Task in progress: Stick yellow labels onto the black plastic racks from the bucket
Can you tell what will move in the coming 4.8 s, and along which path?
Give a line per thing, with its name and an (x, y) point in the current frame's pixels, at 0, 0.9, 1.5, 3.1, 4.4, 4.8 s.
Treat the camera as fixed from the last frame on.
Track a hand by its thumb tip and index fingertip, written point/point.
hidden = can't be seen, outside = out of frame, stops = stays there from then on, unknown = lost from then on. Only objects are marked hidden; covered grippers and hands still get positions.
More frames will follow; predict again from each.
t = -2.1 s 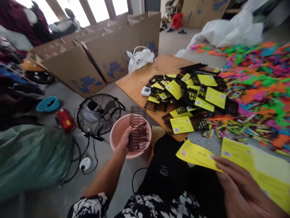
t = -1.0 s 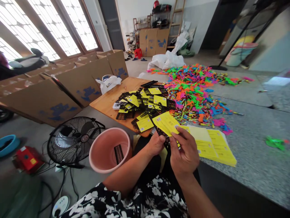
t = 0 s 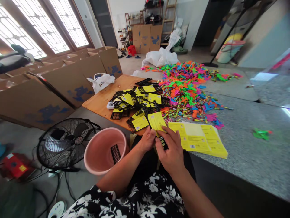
black plastic rack: (158, 129) (159, 124) (158, 142) hidden (150, 96) (150, 96)
yellow label: (157, 122) (161, 125) (161, 137) hidden (149, 94) (149, 94)
yellow label: hidden hidden hidden hidden (181, 134) (188, 138)
partly peeled yellow label sheet: (188, 137) (188, 137) (188, 137) (184, 135) (171, 142) (173, 143)
right hand: (157, 139)/(157, 132) (151, 147)/(153, 132) (171, 128)/(169, 126) (172, 148)/(182, 135) (180, 137)/(182, 133) (189, 136)/(184, 135)

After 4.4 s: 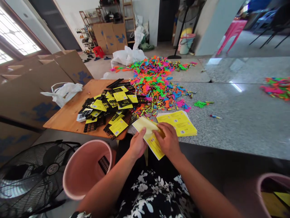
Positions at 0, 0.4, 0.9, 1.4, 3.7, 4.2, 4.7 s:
black plastic rack: (104, 164) (104, 164) (104, 164) (104, 164) (93, 162) (119, 151) (129, 139)
yellow label: (155, 128) (161, 129) (169, 120) (199, 122) hidden (119, 135) (129, 133)
partly peeled yellow label sheet: (150, 137) (152, 138) (154, 133) (160, 125) stops
left hand: (146, 128)/(149, 125) (147, 128)/(150, 126) (146, 123)/(148, 124) (151, 117)/(145, 110) (90, 160)/(95, 158) (103, 136)/(118, 130) (118, 130)/(135, 131)
right hand: (154, 131)/(156, 126) (161, 128)/(158, 127) (177, 121)/(177, 123) (193, 124)/(194, 126) unknown

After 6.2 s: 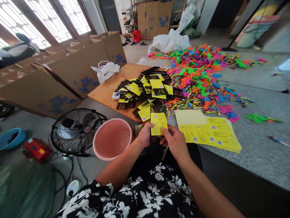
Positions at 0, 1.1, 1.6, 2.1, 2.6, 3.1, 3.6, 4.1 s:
black plastic rack: (158, 125) (159, 128) (154, 111) (156, 74) stops
yellow label: (159, 124) (159, 125) (156, 110) (156, 74) stops
partly peeled yellow label sheet: (193, 125) (193, 125) (193, 125) (190, 124) (187, 134) (183, 138) (215, 129) (210, 131)
left hand: (154, 125)/(164, 122) (156, 125)/(164, 120) (156, 101)/(158, 103) (150, 95)/(145, 90) (187, 134)/(187, 132) (178, 138)/(179, 139) (187, 131)/(187, 127) (202, 144)/(202, 131)
right hand: (161, 127)/(162, 130) (166, 139)/(163, 132) (179, 135)/(177, 137) (185, 139)/(189, 130) (192, 152)/(190, 141) (193, 143)/(189, 140) (228, 134)/(231, 133) (223, 134)/(233, 134)

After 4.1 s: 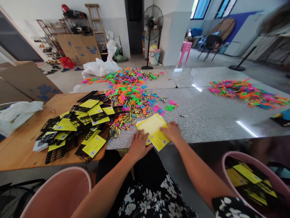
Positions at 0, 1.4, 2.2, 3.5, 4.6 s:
partly peeled yellow label sheet: (154, 131) (151, 131) (150, 131) (155, 134) (167, 150)
stack of yellow label sheets: (153, 128) (153, 128) (152, 127) (156, 130) (169, 146)
left hand: (152, 146)/(148, 135) (142, 134)/(138, 126) (156, 153)/(154, 137) (152, 145)/(146, 133) (159, 162)/(156, 146)
right hand: (161, 128)/(166, 125) (161, 132)/(163, 134) (159, 135)/(163, 128) (163, 132)/(168, 130) (176, 158)/(178, 153)

